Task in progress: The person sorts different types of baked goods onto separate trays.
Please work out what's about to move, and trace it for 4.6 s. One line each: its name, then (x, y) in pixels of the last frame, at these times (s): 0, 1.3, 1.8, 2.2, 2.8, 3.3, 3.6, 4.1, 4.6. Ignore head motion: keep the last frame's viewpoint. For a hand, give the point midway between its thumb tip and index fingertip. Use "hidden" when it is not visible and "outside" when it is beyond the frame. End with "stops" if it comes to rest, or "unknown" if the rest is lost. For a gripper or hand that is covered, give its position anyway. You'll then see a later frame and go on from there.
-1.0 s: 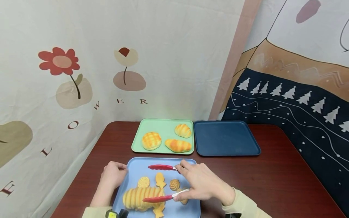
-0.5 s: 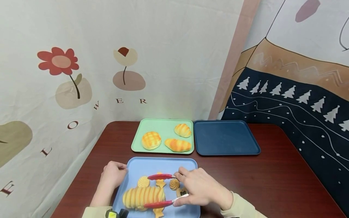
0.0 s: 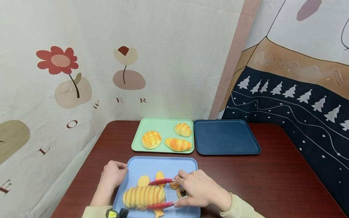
red-tipped metal tongs: (178, 191) (180, 184) (184, 169) (187, 156) (187, 141) (186, 133) (185, 130) (183, 128) (182, 127)
long striped bread loaf: (144, 197) (146, 188) (149, 170) (154, 155) (156, 139) (157, 130) (157, 127) (158, 124) (158, 124)
right hand: (171, 196) (173, 186) (177, 171) (181, 159) (180, 143) (179, 135) (177, 131) (175, 128) (174, 126)

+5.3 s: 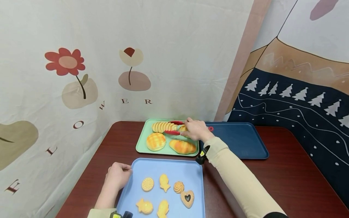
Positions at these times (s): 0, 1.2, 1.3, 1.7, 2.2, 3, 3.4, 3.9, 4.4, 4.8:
red-tipped metal tongs: (185, 129) (186, 126) (187, 126) (192, 129) (200, 134) (211, 154) (215, 165) (219, 177) (219, 187) (218, 193)
right hand: (177, 129) (180, 126) (180, 126) (186, 128) (193, 132) (202, 153) (206, 164) (209, 175) (209, 187) (208, 194)

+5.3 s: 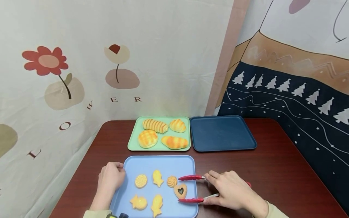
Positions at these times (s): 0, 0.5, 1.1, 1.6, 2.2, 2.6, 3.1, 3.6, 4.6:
red-tipped metal tongs: (208, 188) (208, 189) (211, 184) (218, 170) (229, 155) (231, 150) (230, 148) stops
heart cookie with dark center: (181, 191) (180, 190) (182, 184) (189, 166) (202, 147) (207, 141) stops
right hand: (199, 190) (199, 191) (202, 185) (210, 170) (222, 154) (225, 149) (224, 146) stops

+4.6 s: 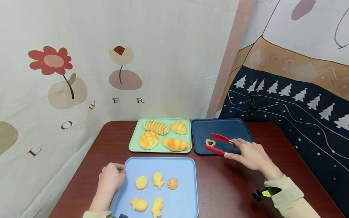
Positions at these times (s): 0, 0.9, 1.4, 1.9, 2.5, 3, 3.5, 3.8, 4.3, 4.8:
red-tipped metal tongs: (230, 149) (214, 162) (206, 173) (201, 180) (200, 183) (199, 183) (202, 178) (208, 170) (218, 159) (227, 153)
round swirl cookie: (172, 183) (172, 183) (172, 183) (172, 183) (172, 183) (173, 184) (176, 178) (181, 168) (191, 154) (202, 146)
right hand: (223, 148) (207, 162) (197, 172) (193, 181) (191, 184) (190, 187) (194, 180) (200, 172) (210, 160) (221, 153)

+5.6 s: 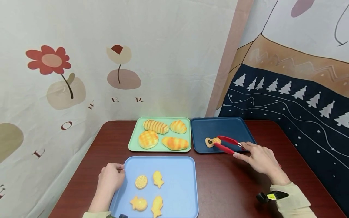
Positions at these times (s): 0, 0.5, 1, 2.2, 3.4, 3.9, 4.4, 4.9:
red-tipped metal tongs: (239, 150) (242, 151) (244, 150) (230, 156) (207, 166) (199, 169) (190, 172) (184, 176)
right hand: (233, 149) (236, 149) (237, 149) (222, 156) (198, 166) (189, 170) (181, 173) (175, 176)

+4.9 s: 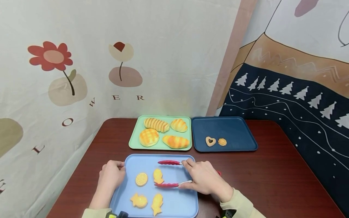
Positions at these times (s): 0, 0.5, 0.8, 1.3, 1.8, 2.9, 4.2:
red-tipped metal tongs: (184, 174) (182, 176) (182, 176) (184, 173) (199, 161) (224, 147) (234, 140)
yellow fish-shaped cookie: (158, 176) (158, 176) (158, 176) (160, 172) (176, 157) (203, 139) (217, 131)
right hand: (175, 174) (174, 177) (173, 177) (176, 174) (191, 163) (218, 147) (229, 138)

